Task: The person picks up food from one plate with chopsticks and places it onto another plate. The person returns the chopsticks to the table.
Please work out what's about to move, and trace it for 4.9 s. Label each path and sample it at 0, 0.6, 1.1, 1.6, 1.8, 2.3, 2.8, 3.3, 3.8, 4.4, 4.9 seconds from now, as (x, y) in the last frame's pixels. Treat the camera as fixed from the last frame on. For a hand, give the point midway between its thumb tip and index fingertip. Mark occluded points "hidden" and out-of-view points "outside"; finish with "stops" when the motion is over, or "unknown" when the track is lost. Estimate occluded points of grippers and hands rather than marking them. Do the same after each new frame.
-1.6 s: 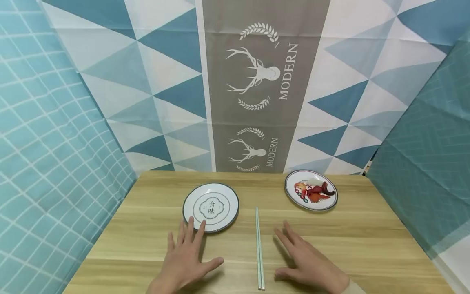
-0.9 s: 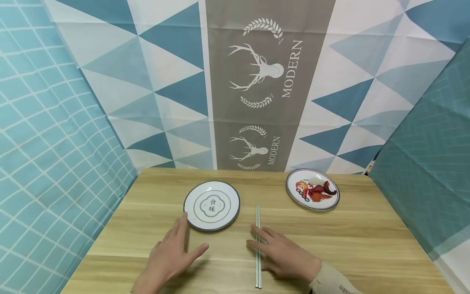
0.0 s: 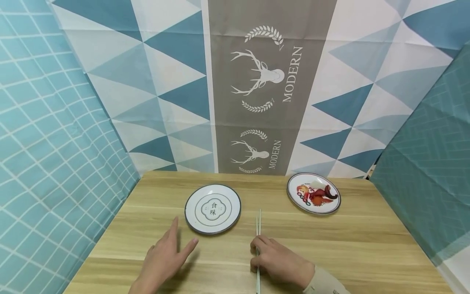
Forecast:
pale green chopsticks: (258, 252) (250, 248) (274, 230) (276, 235) (277, 237) (277, 236) (275, 238) (275, 238) (274, 240) (277, 241) (281, 240)
left hand: (180, 231) (180, 231) (179, 231) (180, 231) (182, 231) (192, 236) stops
right hand: (251, 273) (248, 251) (267, 226) (270, 231) (268, 233) (268, 234) (262, 238) (262, 239) (261, 241) (268, 244) (272, 241)

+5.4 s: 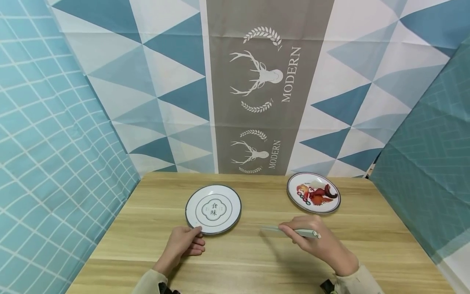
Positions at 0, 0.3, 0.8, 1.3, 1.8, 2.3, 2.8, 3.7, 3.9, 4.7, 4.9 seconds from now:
pale green chopsticks: (289, 231) (297, 226) (309, 217) (321, 214) (324, 213) (324, 209) (322, 206) stops
right hand: (277, 232) (282, 230) (296, 224) (313, 219) (317, 215) (317, 211) (315, 208) (314, 201) stops

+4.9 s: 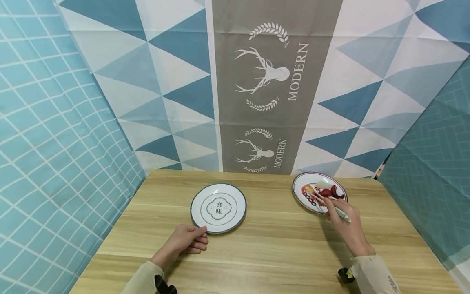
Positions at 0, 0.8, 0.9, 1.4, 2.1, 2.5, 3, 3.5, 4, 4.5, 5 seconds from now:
pale green chopsticks: (329, 205) (330, 206) (330, 206) (330, 206) (329, 206) (328, 205) (326, 205) (323, 206) (318, 206) (315, 207) (312, 207)
orange shrimp: (308, 190) (308, 190) (308, 190) (307, 189) (306, 189) (304, 188) (300, 184) (296, 184) (291, 185) (288, 186) (285, 185)
right hand: (323, 204) (324, 204) (324, 204) (324, 204) (323, 205) (322, 206) (319, 205) (315, 206) (312, 207) (308, 207) (305, 208)

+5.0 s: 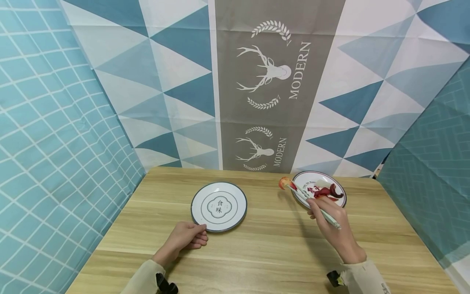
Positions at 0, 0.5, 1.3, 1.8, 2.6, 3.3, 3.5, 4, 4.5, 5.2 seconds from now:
pale green chopsticks: (312, 205) (309, 204) (303, 205) (298, 207) (291, 204) (288, 203) (287, 203) (283, 202) (281, 200) (274, 199)
orange shrimp: (285, 183) (282, 183) (267, 195) (257, 207) (249, 211) (246, 213) (245, 212) (242, 211) (240, 211) (236, 211)
right hand: (305, 207) (302, 206) (300, 204) (298, 203) (291, 200) (289, 199) (288, 199) (284, 198) (280, 197) (273, 196)

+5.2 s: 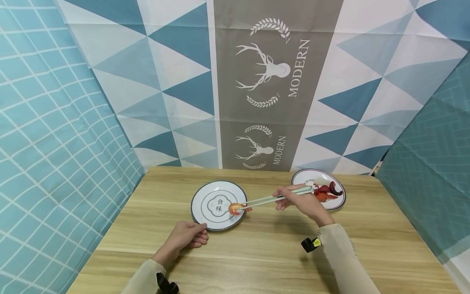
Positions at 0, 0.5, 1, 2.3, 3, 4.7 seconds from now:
pale green chopsticks: (274, 198) (269, 200) (263, 201) (260, 202) (276, 201) (338, 195)
orange shrimp: (236, 209) (232, 212) (228, 213) (226, 216) stops
right hand: (273, 194) (266, 196) (258, 197) (254, 199) (274, 195) (339, 191)

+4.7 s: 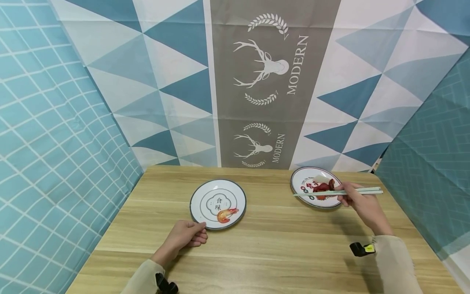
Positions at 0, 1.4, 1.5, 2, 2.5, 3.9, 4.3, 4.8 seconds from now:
pale green chopsticks: (338, 193) (368, 196) (367, 196) (367, 201) (360, 201) (344, 196) (338, 197) (334, 195)
orange-red crab claw: (322, 196) (322, 196) (322, 196) (316, 197) (316, 197) (307, 193) stops
right hand: (338, 189) (366, 194) (366, 195) (363, 198) (356, 198) (342, 198) (333, 199) (328, 198)

